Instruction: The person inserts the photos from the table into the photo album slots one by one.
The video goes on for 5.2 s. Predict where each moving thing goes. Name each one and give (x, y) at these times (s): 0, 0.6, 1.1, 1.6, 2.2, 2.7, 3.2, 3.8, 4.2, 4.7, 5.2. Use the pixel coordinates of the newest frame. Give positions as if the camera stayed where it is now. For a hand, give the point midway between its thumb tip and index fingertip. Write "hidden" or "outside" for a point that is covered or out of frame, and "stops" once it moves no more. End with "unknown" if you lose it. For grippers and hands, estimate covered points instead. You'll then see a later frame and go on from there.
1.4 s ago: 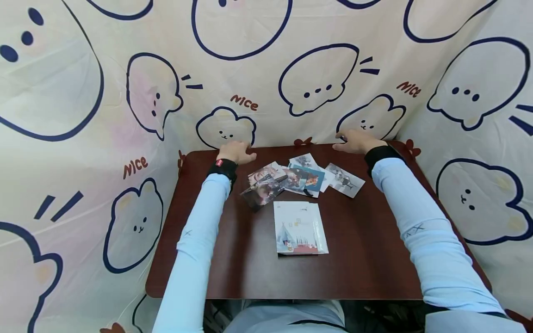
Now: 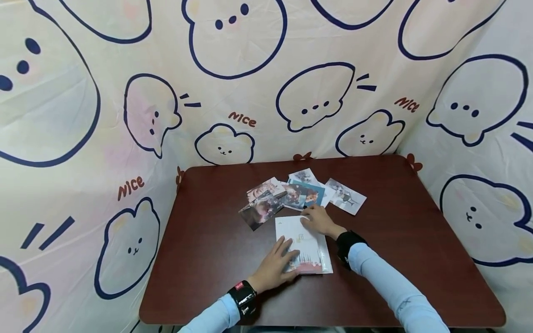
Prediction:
white photo album: (303, 244) (294, 246) (281, 246) stops
dark purple photo: (261, 211) (261, 211) (261, 211) (261, 211) (261, 211) (262, 208) (255, 193) (282, 200) (292, 193) (288, 193) (289, 196)
left hand: (307, 262) (275, 223) (247, 229) (249, 235) (261, 206) (258, 209) (254, 197) (281, 207) (291, 224) (303, 235) (304, 236)
right hand: (310, 217) (284, 207) (292, 242) (299, 244) (299, 245) (299, 245) (299, 242) (305, 199) (314, 191) (309, 195) (311, 201)

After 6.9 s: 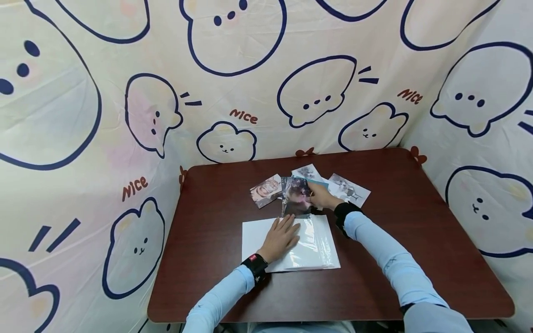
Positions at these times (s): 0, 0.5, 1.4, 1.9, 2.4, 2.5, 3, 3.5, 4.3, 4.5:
dark purple photo: (297, 198) (294, 207) (296, 227) (297, 239) (296, 239) (290, 238) hidden hidden hidden hidden
left hand: (307, 230) (309, 233) (308, 260) (308, 259) (302, 241) (291, 229) (262, 223) (260, 223) (269, 196) (268, 198)
right hand: (311, 193) (310, 196) (307, 209) (311, 218) (308, 209) (302, 212) (277, 256) (284, 251) (304, 246) (304, 246)

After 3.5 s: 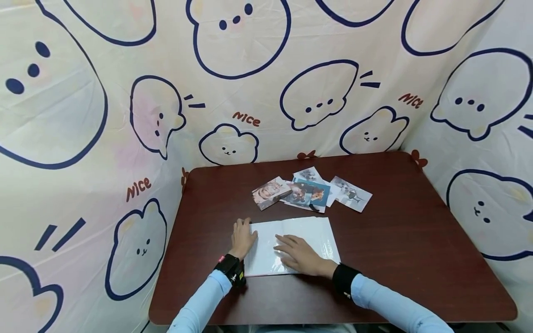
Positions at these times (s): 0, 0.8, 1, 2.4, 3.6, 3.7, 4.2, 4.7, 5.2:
pink portrait photo: (272, 193) (274, 192) (271, 194) (271, 189) (290, 186) (290, 186) (290, 190) (296, 196) (299, 200)
left hand: (263, 225) (271, 198) (271, 200) (267, 196) (311, 233) stops
right hand: (287, 253) (307, 248) (307, 248) (307, 236) (308, 185) (307, 185) (307, 190) (313, 196) (317, 198)

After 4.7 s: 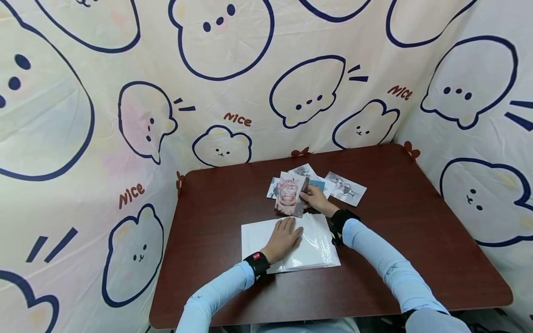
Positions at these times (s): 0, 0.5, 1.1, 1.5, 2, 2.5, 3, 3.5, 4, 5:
pink portrait photo: (291, 194) (294, 198) (291, 206) (292, 213) (296, 228) (297, 238) (298, 239) hidden hidden hidden
left hand: (310, 233) (310, 233) (316, 245) (315, 258) (316, 259) (315, 259) (303, 237) (266, 220) (259, 231) (305, 243)
right hand: (308, 193) (312, 195) (307, 187) (304, 194) (306, 210) (308, 219) (308, 208) (279, 238) (282, 254) (313, 190)

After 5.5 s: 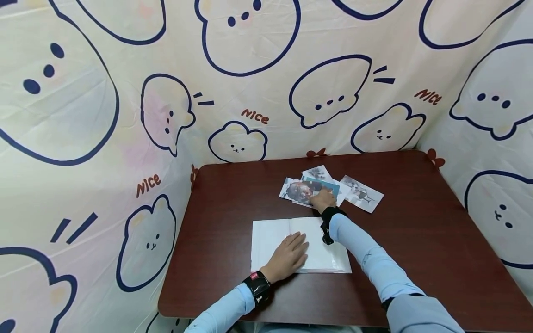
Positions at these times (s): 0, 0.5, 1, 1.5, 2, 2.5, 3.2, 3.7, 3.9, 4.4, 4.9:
gray-blue photo with reddish figure: (299, 192) (298, 184) (303, 215) (301, 214) (312, 202) (307, 194) (304, 195) (311, 200) (310, 200) (307, 209) (307, 213)
left hand: (317, 249) (298, 220) (300, 215) (299, 219) (302, 226) (321, 237) (322, 237) (322, 237) (322, 237) (323, 238) (328, 260)
right hand: (327, 195) (321, 182) (319, 202) (322, 215) (331, 203) (327, 195) (326, 197) (333, 202) (328, 198) (323, 194) (318, 196)

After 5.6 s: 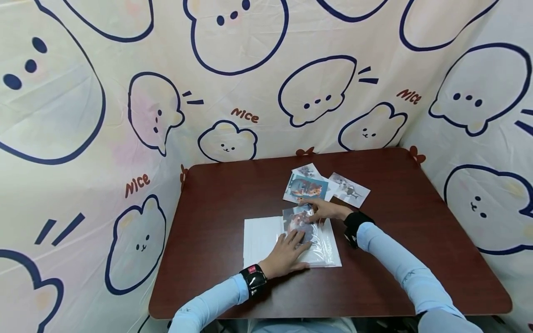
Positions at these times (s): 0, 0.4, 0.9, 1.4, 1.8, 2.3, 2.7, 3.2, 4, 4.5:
teal photo with orange figure: (309, 189) (309, 189) (309, 189) (309, 189) (309, 189) (309, 189) (309, 189) (310, 189) (311, 185) (310, 174)
left hand: (319, 254) (319, 254) (320, 255) (282, 209) (263, 222) (261, 225) (264, 222) (286, 230) (283, 232) (282, 218)
right hand: (312, 212) (313, 216) (313, 217) (289, 222) (279, 246) (283, 248) (306, 209) (333, 193) (334, 190) (334, 171)

